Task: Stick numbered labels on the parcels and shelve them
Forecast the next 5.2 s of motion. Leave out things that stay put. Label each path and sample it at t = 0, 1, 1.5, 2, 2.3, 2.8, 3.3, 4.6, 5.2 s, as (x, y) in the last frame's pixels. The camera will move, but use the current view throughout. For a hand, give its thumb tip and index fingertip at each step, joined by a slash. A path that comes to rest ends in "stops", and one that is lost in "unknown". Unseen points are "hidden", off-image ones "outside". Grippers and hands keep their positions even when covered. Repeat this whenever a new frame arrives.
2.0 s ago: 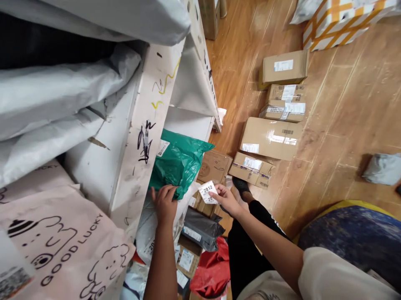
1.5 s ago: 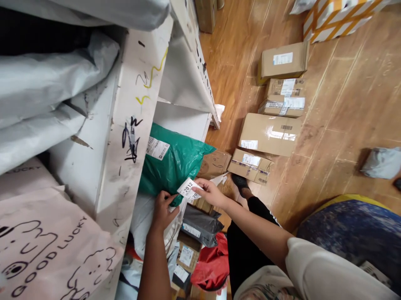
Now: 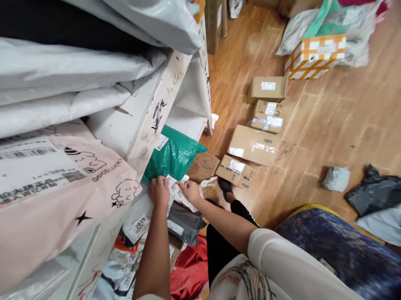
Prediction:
long strip of numbered labels: (181, 194) hidden hidden hidden outside outside (310, 101) (309, 116) (310, 117)
white label 2012: (171, 184) (159, 183) (159, 183) (159, 183) (159, 183) hidden hidden hidden hidden
white label 2016: hidden hidden hidden hidden outside outside (302, 99) hidden hidden
left hand: (166, 180)/(165, 180) (283, 217)/(253, 197) unknown

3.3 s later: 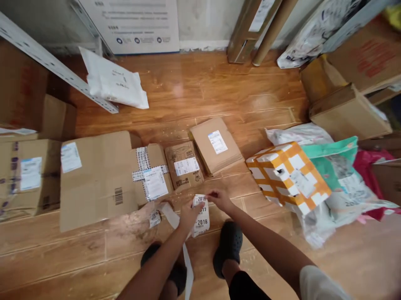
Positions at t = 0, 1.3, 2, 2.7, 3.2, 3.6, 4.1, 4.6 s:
long strip of numbered labels: (200, 216) (167, 236) (168, 239) (163, 237) (165, 234) (163, 233) (160, 233) (154, 242)
white label 2017: hidden (168, 231) (166, 225) (161, 219) (182, 197) hidden hidden hidden
white label 2018: hidden hidden hidden hidden (168, 223) (165, 223) (157, 223) (151, 228)
left hand: (204, 202)/(202, 203) (160, 238)/(165, 240) (167, 228)/(169, 224) (165, 218)/(163, 220) (164, 225)/(165, 225) (158, 228)/(162, 228) (155, 224)/(157, 224) (153, 231)/(155, 229)

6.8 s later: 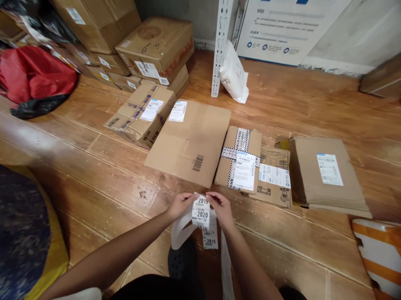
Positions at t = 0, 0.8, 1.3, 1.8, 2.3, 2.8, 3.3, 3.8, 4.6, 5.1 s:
long strip of numbered labels: (201, 215) (189, 214) (176, 220) (179, 216) (192, 228) (191, 230) (190, 226) (190, 228) (179, 222) (169, 237)
white label 2019: (202, 201) (190, 199) (189, 184) hidden hidden hidden hidden hidden hidden hidden
white label 2020: hidden hidden hidden (181, 204) (191, 204) (192, 205) (189, 201) (191, 204) (181, 200) (145, 195)
left hand: (199, 195)/(200, 202) (193, 196)/(190, 203) (176, 212)/(177, 209) (176, 207)/(176, 207) (188, 203)/(188, 198) (189, 201)/(189, 199) (186, 197)/(187, 196) (188, 203)/(189, 200) (180, 199)/(179, 198) (141, 192)/(143, 195)
right hand: (207, 196)/(206, 193) (197, 199)/(197, 199) (193, 185)/(193, 185) (191, 192)/(193, 189) (191, 205)/(192, 204) (190, 206)/(192, 201) (187, 209)/(187, 202) (189, 206)/(190, 206) (177, 212)/(180, 206) (165, 223)/(174, 232)

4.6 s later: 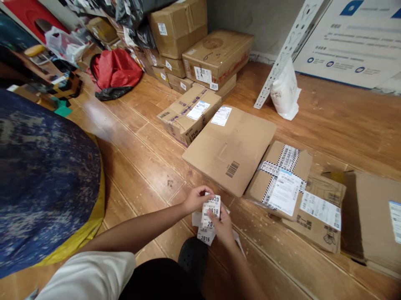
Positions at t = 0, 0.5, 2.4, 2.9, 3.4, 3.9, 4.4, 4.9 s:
long strip of numbered labels: (209, 219) (195, 229) hidden hidden hidden hidden hidden hidden
white label 2020: (214, 199) (181, 183) hidden hidden hidden hidden hidden hidden
left hand: (215, 197)/(212, 196) (179, 179)/(179, 183) unknown
right hand: (209, 209)/(210, 204) (195, 215)/(200, 227) unknown

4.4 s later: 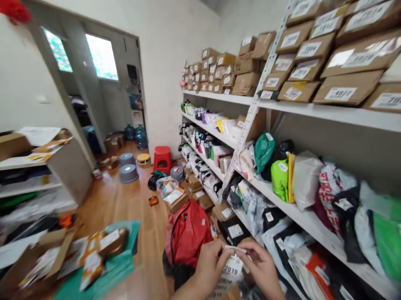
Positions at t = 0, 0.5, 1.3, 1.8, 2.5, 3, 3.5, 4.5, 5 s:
long strip of numbered labels: (230, 273) (202, 168) (186, 138) (192, 123) (202, 121) (206, 116) (204, 113) (202, 109) (205, 109)
white label 2018: (234, 249) (205, 164) (191, 136) (200, 119) (212, 111) (219, 89) (233, 86) (229, 85) (229, 85)
white label 2019: hidden hidden hidden hidden hidden (218, 105) (213, 106) (212, 98) (212, 94)
left hand: (233, 250)/(230, 260) (205, 159)/(200, 166) (191, 135)/(190, 138) (200, 117)/(201, 119) (212, 112)/(213, 115) (214, 103)/(214, 107) (209, 104)/(209, 108) (210, 94)/(210, 98) (210, 93)/(212, 96)
right hand: (239, 252)/(239, 249) (208, 163)/(208, 162) (191, 137)/(191, 137) (200, 119)/(202, 119) (213, 110)/(214, 111) (221, 89)/(221, 90) (233, 86)/(235, 82) (208, 95)/(212, 95) (210, 90)/(211, 91)

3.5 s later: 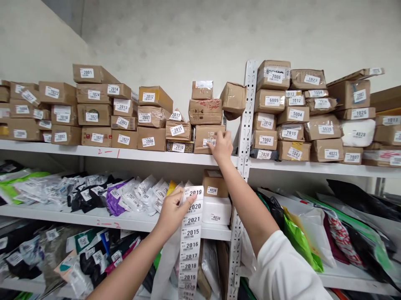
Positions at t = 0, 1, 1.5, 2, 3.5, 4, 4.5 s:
long strip of numbered labels: (190, 238) (183, 229) (195, 221) (192, 224) (194, 208) (181, 207) (190, 204)
white label 2019: (194, 193) (189, 175) (180, 165) (205, 113) stops
white label 2020: hidden hidden hidden (197, 181) (203, 87) (199, 90) (205, 88)
left hand: (193, 196)/(191, 206) (190, 170)/(186, 179) (189, 167)/(188, 171) (193, 187)/(189, 193) (193, 185)/(191, 189) (178, 186)/(175, 191) (178, 165)/(182, 167)
right hand: (210, 143)/(213, 137) (192, 176)/(196, 172) (186, 158)/(187, 160) (212, 111)/(210, 111) (209, 85)/(207, 86) (206, 88)/(203, 80) (191, 171)/(189, 166)

